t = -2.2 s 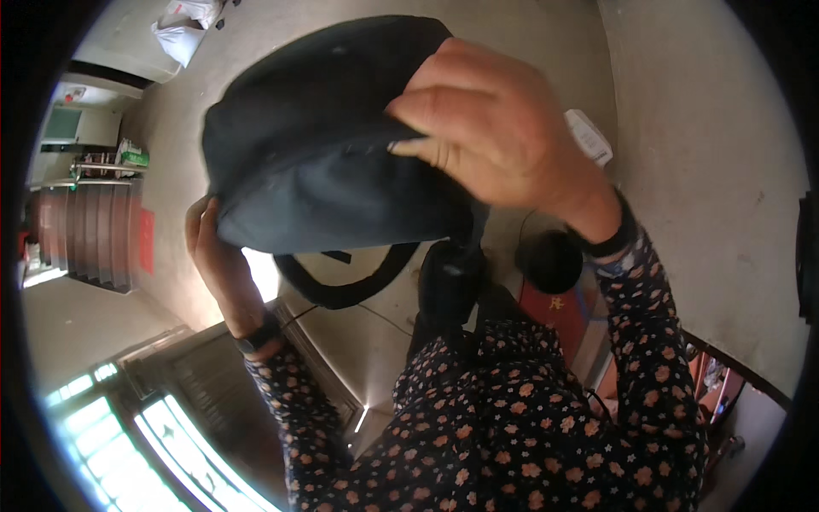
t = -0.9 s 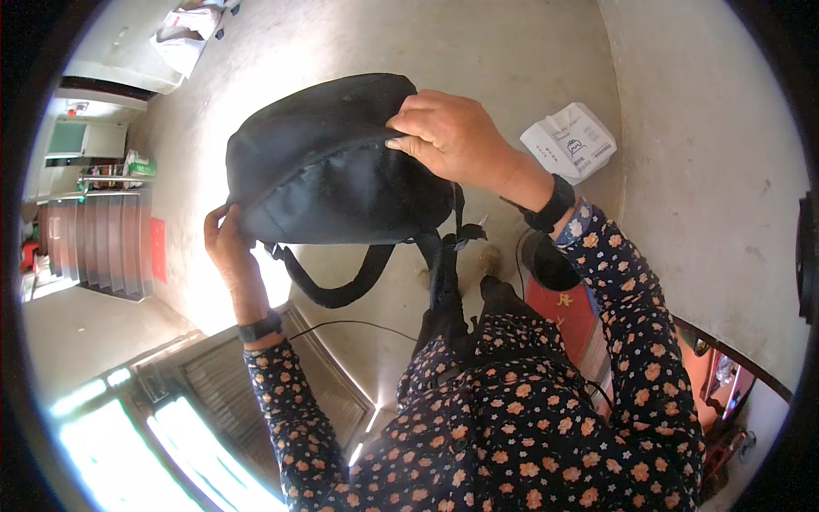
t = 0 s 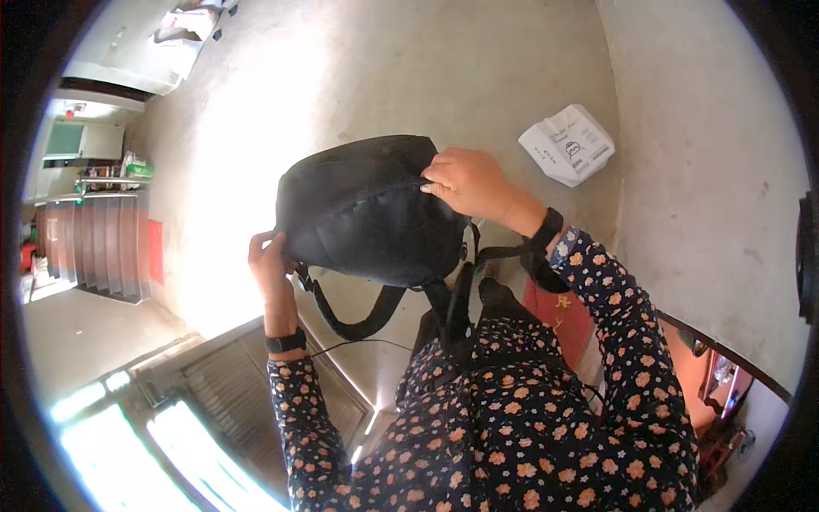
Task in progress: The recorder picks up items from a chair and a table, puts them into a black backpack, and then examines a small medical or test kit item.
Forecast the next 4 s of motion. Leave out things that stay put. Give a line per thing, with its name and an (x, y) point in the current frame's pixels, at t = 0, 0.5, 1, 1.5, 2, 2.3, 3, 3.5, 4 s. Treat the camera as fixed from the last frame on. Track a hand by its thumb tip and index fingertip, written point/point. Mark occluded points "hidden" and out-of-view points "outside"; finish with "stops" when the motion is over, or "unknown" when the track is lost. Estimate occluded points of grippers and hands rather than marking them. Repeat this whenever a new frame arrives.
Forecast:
black backpack: (369, 210) (354, 190) (370, 198) (393, 214) (415, 231) (461, 234) (478, 223) (481, 223) (468, 224)
left hand: (281, 236)/(280, 236) (277, 233)/(275, 231) (314, 218)/(308, 217) (367, 236)/(353, 233) (432, 222)/(417, 213) (443, 265)/(439, 258) (392, 256)/(389, 253) (408, 264)/(408, 258) (366, 262)/(371, 254)
right hand: (432, 190)/(434, 184) (433, 183)/(434, 173) (435, 204)/(428, 175) (408, 265)/(404, 235) (465, 250)/(476, 239) (498, 221)/(523, 214) (549, 213)/(551, 186) (558, 254)/(569, 194) (567, 198)/(566, 179)

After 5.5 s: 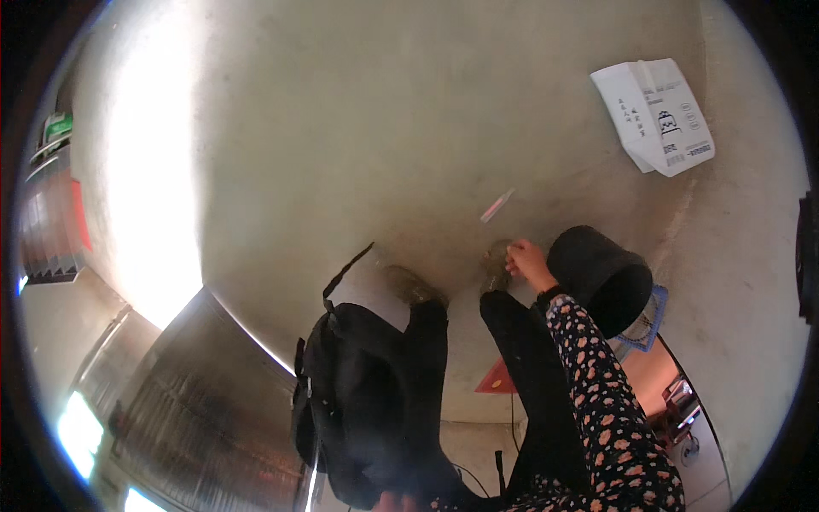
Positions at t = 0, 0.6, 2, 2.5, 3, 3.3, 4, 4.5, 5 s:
black backpack: (352, 399) (356, 378) (314, 465) (319, 458) (312, 447) (311, 437) (306, 449) (312, 444) (314, 444)
left hand: (410, 497)/(409, 498) (407, 489)/(402, 496) outside outside/(375, 509) outside/(369, 502) (377, 503)/(368, 491) (388, 511)/(379, 497) stops
right hand: (510, 249)/(510, 251) (493, 214)/(495, 219) unknown

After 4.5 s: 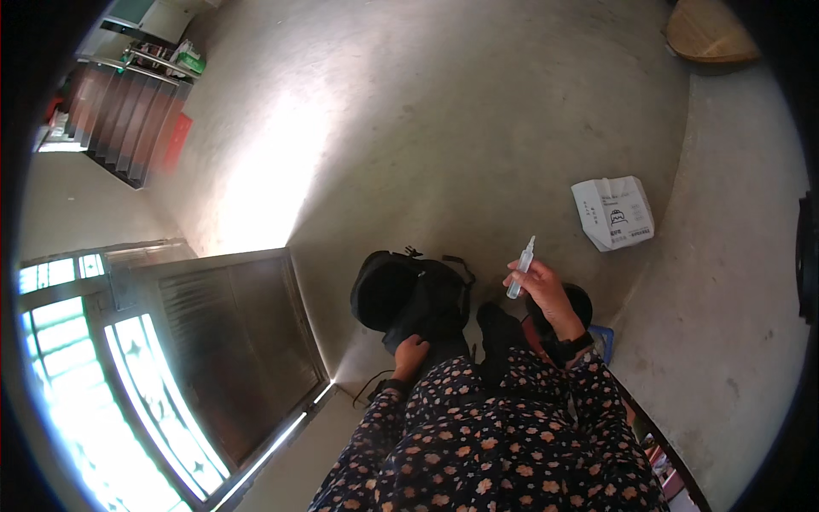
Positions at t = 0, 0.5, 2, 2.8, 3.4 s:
left hand: (428, 344)/(423, 345) (427, 344)/(423, 344) (429, 344)/(424, 345) (426, 341)/(420, 341) (416, 332)/(412, 334)
right hand: (519, 273)/(513, 269) (511, 280)/(511, 273) (508, 285)/(518, 280) (510, 277)/(507, 273) (519, 284)/(519, 278)

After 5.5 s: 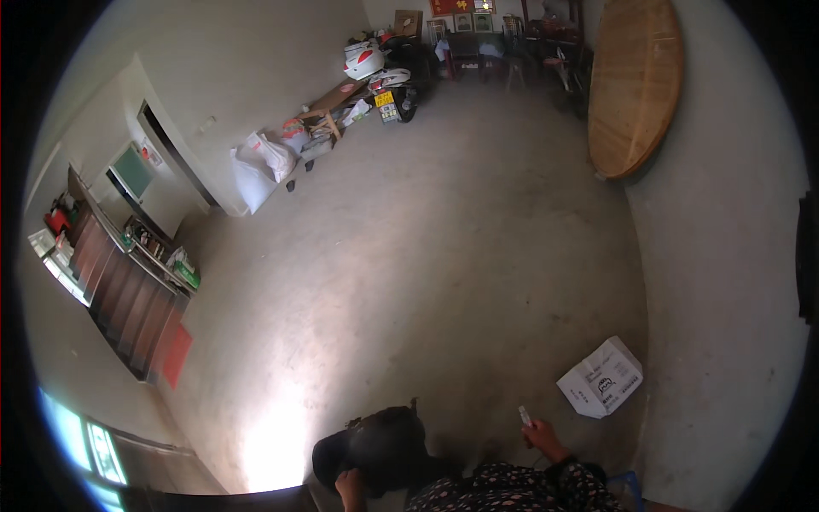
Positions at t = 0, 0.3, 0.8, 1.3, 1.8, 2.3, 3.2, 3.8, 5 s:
black backpack: (374, 451) (362, 410) (361, 373) (369, 327) (377, 245) (381, 214) (369, 180) (350, 168) (311, 137)
small clear plastic vial: (526, 419) (510, 392) (491, 353) (498, 296) hidden hidden hidden (430, 148) (376, 126)
left hand: (360, 474)/(361, 477) (350, 427)/(353, 434) (341, 384)/(342, 390) (347, 334)/(346, 337) (370, 264)/(371, 268) (376, 219)/(377, 225) (371, 194)/(372, 195) (351, 175)/(352, 177) (313, 144)/(315, 145)
right hand: (525, 431)/(527, 431) (509, 403)/(512, 404) (490, 363)/(494, 367) (497, 304)/(500, 309) (508, 271)/(509, 276) (496, 224)/(497, 227) (472, 171)/(474, 172) (430, 150)/(433, 152) (378, 126)/(380, 126)

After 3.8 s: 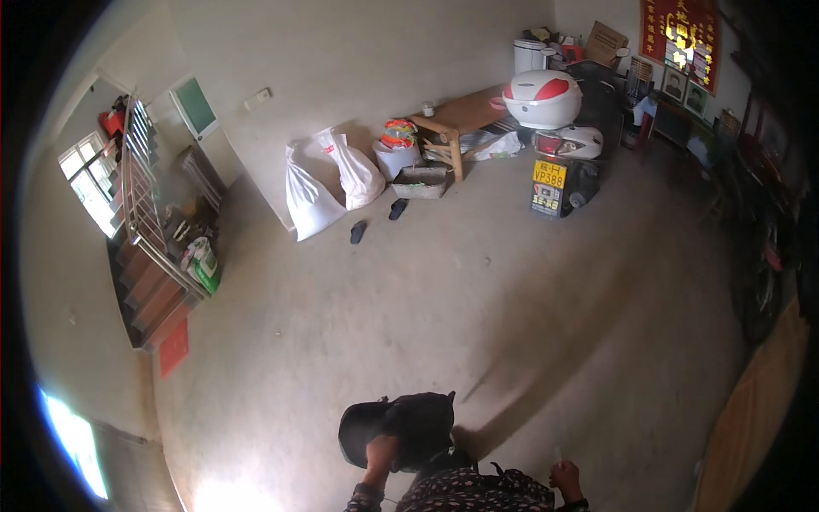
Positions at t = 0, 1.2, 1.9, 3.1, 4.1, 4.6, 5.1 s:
black backpack: (398, 431) (379, 269) (376, 217) (377, 121) (362, 138) stops
small clear plastic vial: (559, 458) (517, 277) hidden (464, 168) (459, 162) (457, 129) (451, 115)
left hand: (394, 443)/(396, 445) (375, 276)/(378, 280) (363, 209)/(365, 213) (360, 98)/(360, 102) (347, 136)/(342, 138) (395, 137)/(397, 140) (447, 117)/(451, 122)
right hand: (554, 468)/(555, 471) (520, 283)/(523, 286) (483, 231)/(487, 234) (462, 168)/(462, 171) (455, 163)/(456, 165) (454, 129)/(454, 133) (449, 110)/(448, 113)

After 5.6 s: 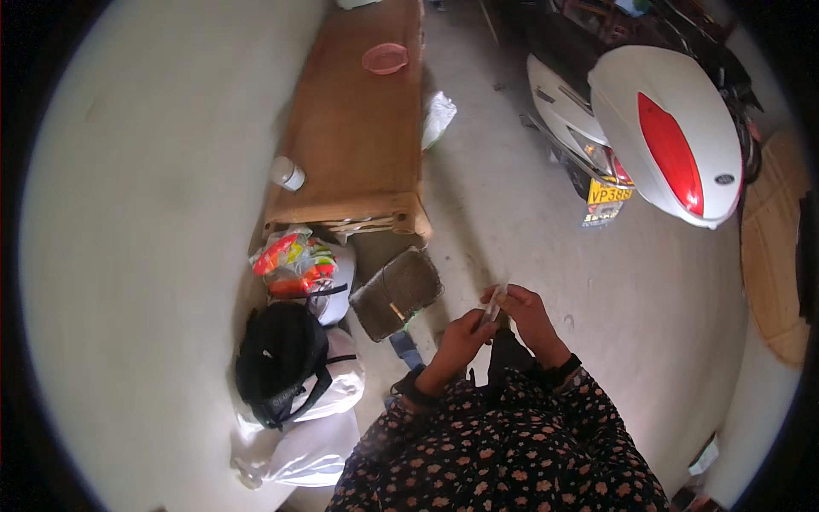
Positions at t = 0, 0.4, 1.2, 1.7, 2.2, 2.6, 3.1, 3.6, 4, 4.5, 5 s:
small clear plastic vial: (493, 305) (509, 338) (608, 399) (631, 416) (626, 418) (621, 428) (626, 454) (624, 485) (620, 499) (623, 507) (633, 500)
left hand: (496, 324)/(494, 327) (500, 359)/(495, 351) (597, 408)/(595, 399) (622, 423)/(620, 417) (617, 421)/(612, 419) (611, 431)/(604, 429) (615, 456)/(613, 449) (616, 488)/(619, 479) (613, 502)/(616, 494) (618, 508)/(617, 500) (632, 501)/(624, 497)
right hand: (502, 299)/(490, 297) (527, 331)/(515, 324) (634, 395)/(620, 390) (651, 416)/(639, 410) (645, 425)/(638, 415) (639, 438)/(633, 428) (638, 468)/(635, 453) (630, 497)/(629, 485) (623, 511)/(624, 500) outside/(626, 509) (634, 511)/(635, 503)

